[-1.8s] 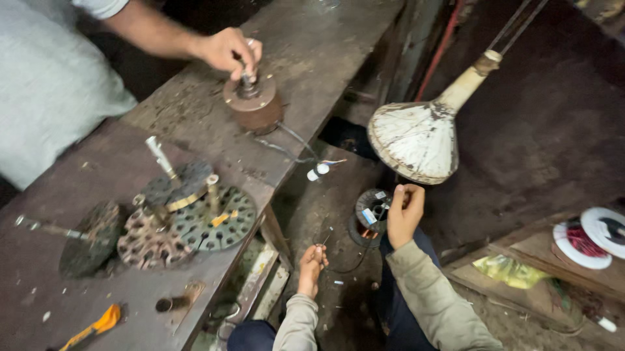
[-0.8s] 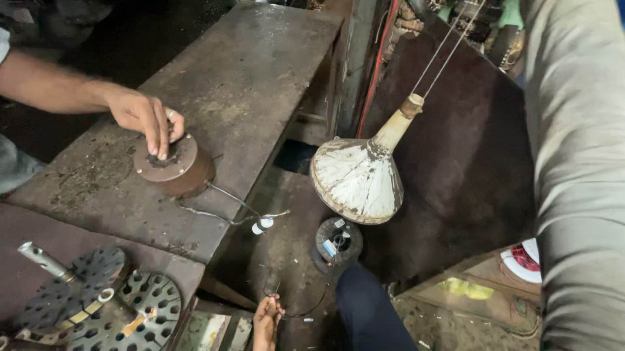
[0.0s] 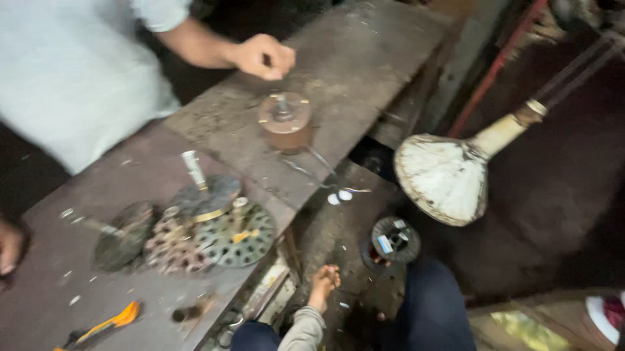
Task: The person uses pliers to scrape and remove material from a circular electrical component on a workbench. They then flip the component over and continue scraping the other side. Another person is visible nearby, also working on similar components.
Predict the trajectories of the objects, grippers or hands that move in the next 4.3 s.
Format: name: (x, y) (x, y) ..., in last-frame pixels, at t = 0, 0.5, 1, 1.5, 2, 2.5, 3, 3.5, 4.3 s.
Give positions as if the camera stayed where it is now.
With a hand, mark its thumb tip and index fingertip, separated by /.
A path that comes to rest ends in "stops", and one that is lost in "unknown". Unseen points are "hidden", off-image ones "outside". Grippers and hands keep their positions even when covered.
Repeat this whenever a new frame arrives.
thin black test lead wire: (330, 267) (328, 265) (326, 264) (322, 258) (321, 259) (312, 264) (320, 267) (328, 273) (339, 277)
left hand: (336, 263)/(341, 264) (332, 258)/(334, 259) (332, 267)/(331, 260) (324, 256)/(328, 256) (319, 259)/(324, 258) (306, 262)/(312, 260) (311, 264)/(316, 262) (320, 266)/(327, 267) (343, 292)/(341, 283)
right hand: (567, 126)/(568, 93) outside outside (346, 299)/(344, 283) (332, 282)/(332, 274) (323, 272)/(328, 274) (328, 269)/(331, 277) (332, 281)/(336, 274) (341, 283)/(357, 285)

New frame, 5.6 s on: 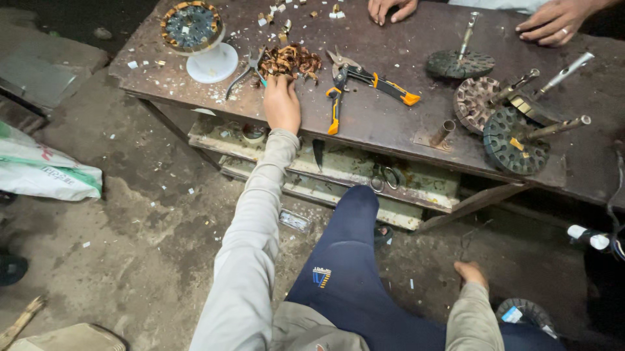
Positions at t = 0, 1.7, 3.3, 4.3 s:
thin black test lead wire: (462, 255) (470, 237) hidden hidden
left hand: (291, 85)/(290, 79) (269, 84)/(265, 79) (283, 88)/(283, 77) (303, 89)/(307, 71)
right hand: (450, 257)/(460, 259) (463, 237)/(466, 248) outside (406, 254)/(401, 254)

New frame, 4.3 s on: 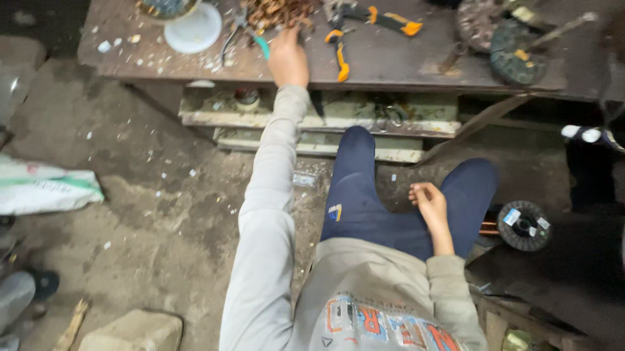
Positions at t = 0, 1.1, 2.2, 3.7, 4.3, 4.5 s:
round stator with copper windings: (166, 6) (188, 6) outside (196, 16) (186, 6) (186, 10)
teal-handled needle-nose pliers: (242, 33) (242, 33) outside (271, 25) outside outside
left hand: (295, 43)/(296, 23) (170, 16)/(156, 21) outside outside outside outside
right hand: (418, 185)/(413, 186) (271, 69)/(287, 57) outside (291, 37)/(279, 33) outside outside

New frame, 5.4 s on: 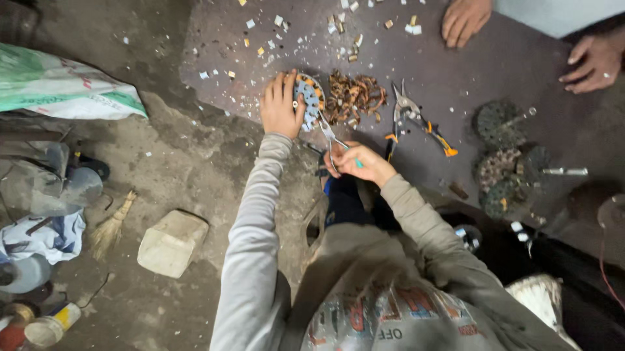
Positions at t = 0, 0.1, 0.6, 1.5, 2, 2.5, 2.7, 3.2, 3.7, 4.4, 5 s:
round stator with copper windings: (301, 100) (299, 102) (299, 100) (292, 97) (290, 93) (291, 92) (287, 91) (290, 94) (289, 94) (291, 98) (285, 93)
teal-handled needle-nose pliers: (333, 143) (335, 144) (338, 137) (323, 139) (328, 140) (323, 136) (322, 138) (323, 138) (322, 136) (321, 137) (310, 131)
left hand: (300, 96)/(291, 72) (300, 97)/(291, 73) (298, 97)/(291, 70) (296, 93)/(296, 62) (294, 91)/(297, 62) (294, 91)/(300, 63) (293, 88)/(299, 59) (292, 93)/(301, 66) (293, 89)/(294, 59) (293, 91)/(299, 63) (292, 89)/(296, 57)
right hand: (342, 160)/(341, 158) (341, 162)/(339, 158) (348, 153)/(343, 146) (327, 158)/(324, 151) (330, 159)/(330, 154) (325, 151)/(327, 140) (328, 154)/(326, 147) (324, 149)/(327, 136) (330, 152)/(320, 143) (324, 152)/(324, 134) (311, 152)/(307, 137)

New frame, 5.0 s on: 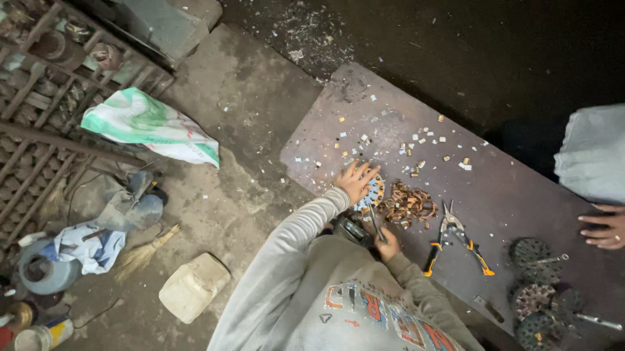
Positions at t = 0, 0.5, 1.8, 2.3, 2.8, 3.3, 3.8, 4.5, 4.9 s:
teal-handled needle-nose pliers: (376, 223) (394, 231) (394, 222) (380, 230) (384, 225) (384, 224) (381, 221) (382, 218) (379, 224)
right hand: (374, 240)/(373, 227) (387, 244)/(391, 238) (401, 235)/(402, 225) (385, 246)/(383, 241) (385, 247)/(381, 241) (384, 231)/(387, 228) (382, 228)/(378, 230) (381, 228)/(380, 228) (378, 231)/(380, 237)

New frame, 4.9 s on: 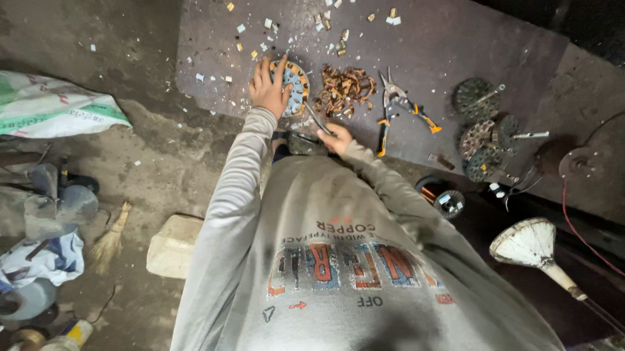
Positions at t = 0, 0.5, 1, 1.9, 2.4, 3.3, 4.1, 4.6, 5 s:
teal-handled needle-nose pliers: (317, 120) (340, 103) (330, 117) (326, 110) (329, 107) (322, 108) (319, 117) (317, 114) (322, 114)
left hand: (290, 84)/(283, 54) (292, 84)/(280, 54) (287, 82)/(273, 54) (272, 110)/(273, 95) (270, 107)/(270, 101) (284, 114)/(283, 64) stops
right hand: (319, 128)/(323, 133) (336, 116)/(337, 119) (329, 126)/(331, 123) (323, 120)/(331, 110) (338, 118)/(332, 107) (331, 127)/(323, 123) (330, 134)/(322, 125) (328, 133)/(315, 129) (331, 129)/(327, 123)

